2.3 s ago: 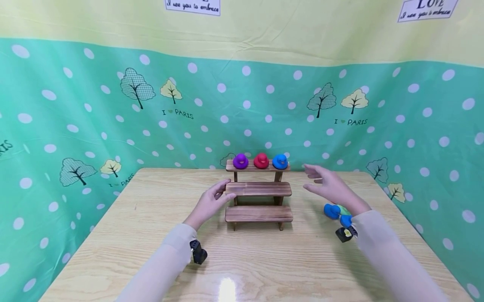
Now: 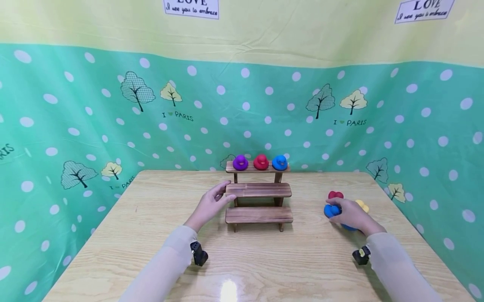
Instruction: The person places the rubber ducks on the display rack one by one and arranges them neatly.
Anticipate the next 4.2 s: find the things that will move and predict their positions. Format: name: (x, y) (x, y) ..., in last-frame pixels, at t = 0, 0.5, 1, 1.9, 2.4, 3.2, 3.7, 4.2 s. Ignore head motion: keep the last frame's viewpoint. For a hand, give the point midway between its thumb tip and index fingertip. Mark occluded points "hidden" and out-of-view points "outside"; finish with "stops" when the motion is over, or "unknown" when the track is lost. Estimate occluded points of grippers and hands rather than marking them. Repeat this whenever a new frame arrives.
blue rubber duck: (332, 211) (331, 211) (329, 208) (319, 197) (311, 194) (279, 191) (257, 189) (244, 188)
right hand: (327, 212) (327, 213) (325, 210) (316, 198) (308, 194) (274, 192) (252, 191) (239, 188)

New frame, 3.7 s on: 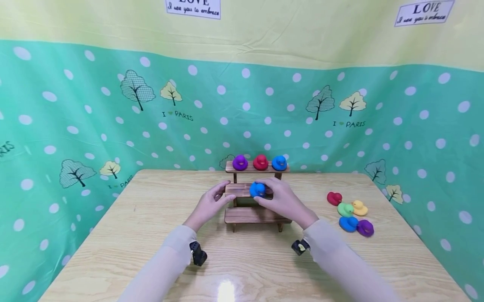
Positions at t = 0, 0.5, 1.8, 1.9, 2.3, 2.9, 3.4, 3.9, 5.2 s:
blue rubber duck: (257, 190) (244, 188) (239, 187) stops
right hand: (252, 191) (239, 189) (235, 188) (235, 188) (240, 189) (257, 190) (275, 192) (294, 195) (339, 218)

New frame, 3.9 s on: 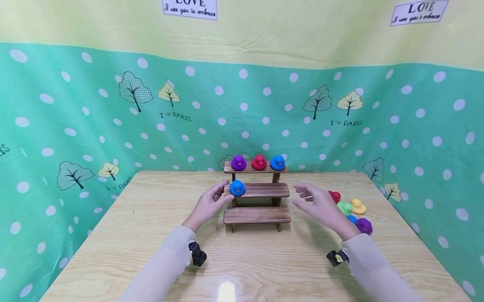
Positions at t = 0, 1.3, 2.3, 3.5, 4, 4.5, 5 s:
blue rubber duck: (351, 220) (351, 220) (348, 221) (338, 211) (330, 207) (322, 201) (306, 194)
right hand: (292, 194) (338, 217) (342, 224) (332, 214) (325, 208) (315, 201) (300, 194)

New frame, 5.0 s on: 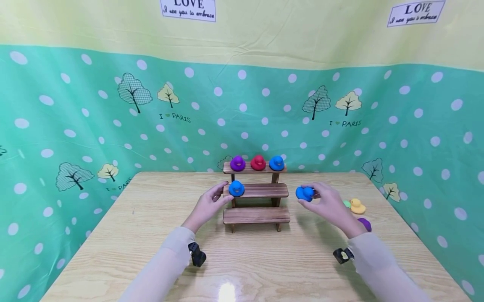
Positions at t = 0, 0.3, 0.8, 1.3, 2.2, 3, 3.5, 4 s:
blue rubber duck: (305, 194) (295, 190) (277, 189) (263, 187) (261, 187) stops
right hand: (299, 194) (289, 191) (270, 191) (258, 189) (254, 188) (254, 187) (258, 189) (271, 192)

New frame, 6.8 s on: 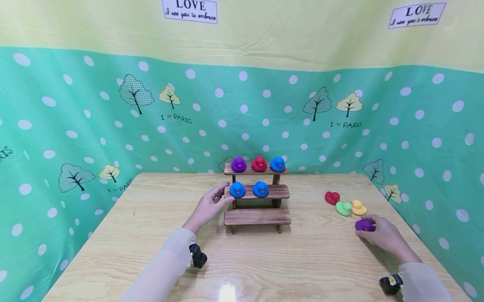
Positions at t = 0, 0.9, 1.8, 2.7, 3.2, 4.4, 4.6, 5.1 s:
purple rubber duck: (365, 226) (363, 222) (346, 213) (316, 201) (302, 194) (281, 190) stops
right hand: (360, 225) (359, 224) (341, 214) (311, 202) (296, 195) (276, 191) stops

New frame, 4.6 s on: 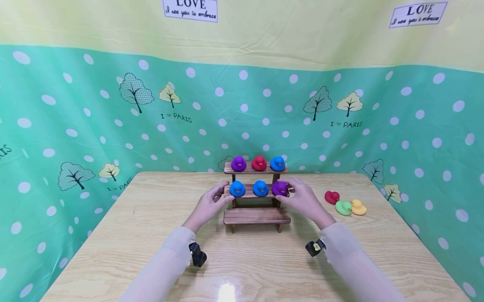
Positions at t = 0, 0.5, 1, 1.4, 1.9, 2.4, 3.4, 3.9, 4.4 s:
right hand: (276, 190) (275, 190) (279, 190) (289, 192) (306, 193) (326, 196) (340, 204) (340, 209) (339, 211)

